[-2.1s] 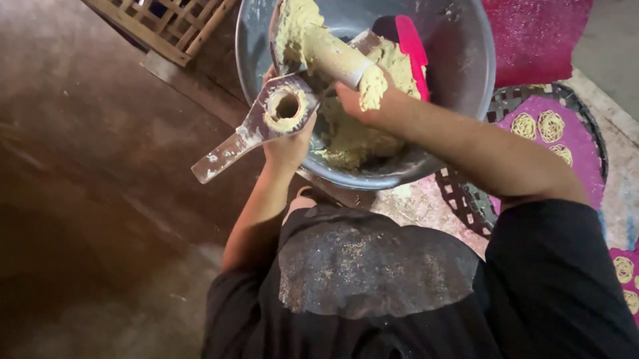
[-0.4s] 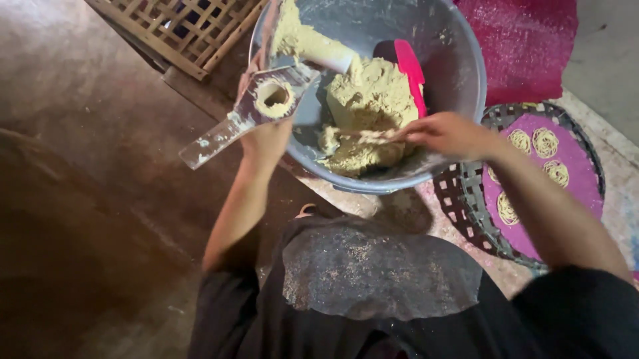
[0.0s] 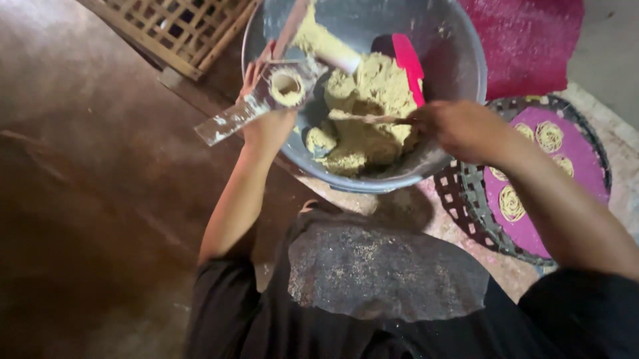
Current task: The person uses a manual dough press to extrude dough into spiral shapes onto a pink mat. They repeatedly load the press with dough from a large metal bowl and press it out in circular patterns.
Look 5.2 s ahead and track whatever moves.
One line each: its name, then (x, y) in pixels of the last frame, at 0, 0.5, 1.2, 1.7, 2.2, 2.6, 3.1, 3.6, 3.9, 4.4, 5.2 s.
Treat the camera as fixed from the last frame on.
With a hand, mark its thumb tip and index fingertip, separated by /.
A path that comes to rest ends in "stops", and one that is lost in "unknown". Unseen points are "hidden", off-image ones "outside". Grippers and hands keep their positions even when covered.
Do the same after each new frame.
wooden dough press with plunger: (287, 78) (274, 74) (274, 68) (317, 91) (299, 92) (319, 96) (306, 59) (295, 34) (304, 54) (310, 70) (342, 107)
wooden dough stick: (374, 119) (390, 124) (393, 116) (397, 108) (373, 114) (421, 111) (349, 108) (341, 101) (467, 50) (438, 87) (435, 114)
left hand: (305, 88)/(289, 60) (298, 72)/(271, 35) (295, 71)/(275, 39) (327, 124)/(317, 70) (317, 122)/(314, 88) (325, 123)/(322, 82) (316, 79)/(296, 28) (311, 61)/outside (311, 76)/(299, 26) (308, 126)/(313, 95) (307, 80)/(313, 50)
right hand: (425, 127)/(410, 123) (408, 129)/(405, 129) (387, 154)/(368, 148) (439, 117)/(419, 103) (442, 126)/(425, 113) (375, 134)/(373, 108) (370, 136)/(362, 97) (369, 134)/(363, 105) (464, 101)/(468, 73) (444, 115)/(444, 92) (359, 151)/(353, 128)

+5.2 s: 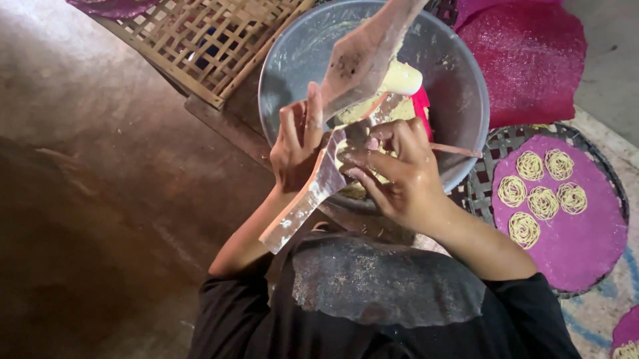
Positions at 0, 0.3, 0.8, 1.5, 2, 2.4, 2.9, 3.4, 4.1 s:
wooden dough press with plunger: (339, 135) (344, 135) (300, 121) (544, 234) (521, 234) (550, 213) (556, 196) (509, 189) (496, 167)
black woven basket tray: (539, 207) (539, 207) (539, 207) (539, 207) (539, 207) (478, 167) (473, 171) (496, 160) (496, 160)
round pink mat with dough spirals: (559, 212) (559, 212) (559, 212) (559, 212) (559, 212) (495, 173) (485, 175) (500, 163) (500, 163)
left hand: (309, 112)/(312, 87) (306, 114)/(314, 97) (322, 138)/(306, 113) (472, 246)/(492, 227) (522, 261)/(536, 250) (437, 197)/(422, 160) (404, 146)/(408, 131) (446, 113)/(489, 109) (438, 103)/(459, 108)
right hand: (353, 173)/(346, 151) (353, 180)/(355, 158) (445, 229)/(449, 225) outside (557, 267)/(568, 229) (551, 290)/(523, 251) (579, 250)/(541, 226) (556, 215)/(512, 239) (536, 195)/(517, 227)

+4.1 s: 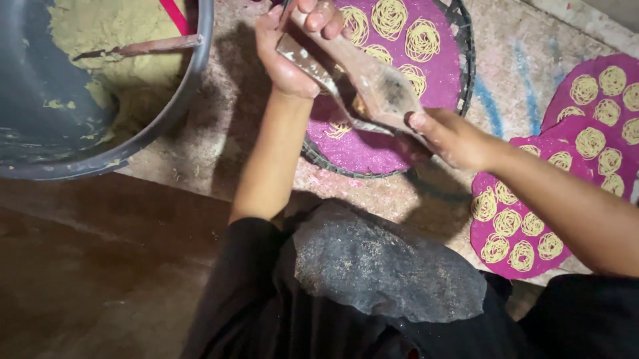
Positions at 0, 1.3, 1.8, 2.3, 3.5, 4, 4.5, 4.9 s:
wooden dough press with plunger: (371, 92) (411, 83) (464, 96) (501, 99) (351, 84) (362, 70) (399, 66) (400, 85)
small clump of dough strands: (338, 129) (338, 129) (343, 124) (116, 4) hidden hidden hidden hidden
left hand: (273, 12)/(304, 16) (341, 107)/(344, 88) (344, 136)/(339, 122) outside (249, 7)/(282, 28) (268, 3)/(303, 11) (317, 121)/(318, 86) (305, 2)/(335, 27)
right hand: (418, 117)/(406, 147) (453, 120)/(428, 130) (494, 157)/(444, 134) (517, 168)/(472, 132) (389, 103)/(390, 120) (397, 94)/(387, 101) (435, 93)/(414, 102) (434, 100)/(427, 126)

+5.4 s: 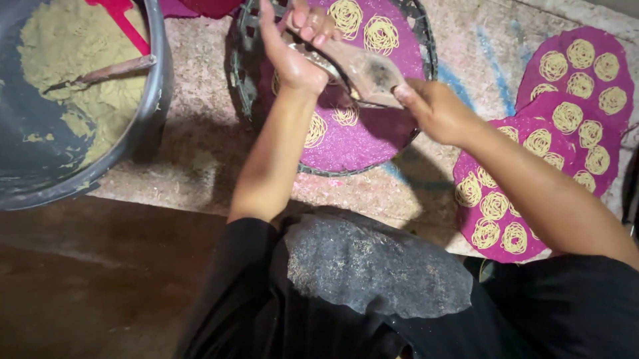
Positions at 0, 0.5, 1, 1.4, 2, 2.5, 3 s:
wooden dough press with plunger: (364, 75) (366, 73) (394, 83) (408, 68) (474, 126) (301, 290) outside
left hand: (262, 2)/(296, 30) outside/(298, 23) (307, 28)/(346, 34) (337, 75)/(345, 77) (323, 126)/(329, 84) (343, 313)/(350, 294) (183, 319)/(206, 282)
right hand: (399, 90)/(400, 102) (404, 87)/(403, 104) (434, 99)/(424, 118) (443, 87)/(428, 108) (479, 165)/(446, 169) (352, 309)/(344, 243) outside/(280, 358)

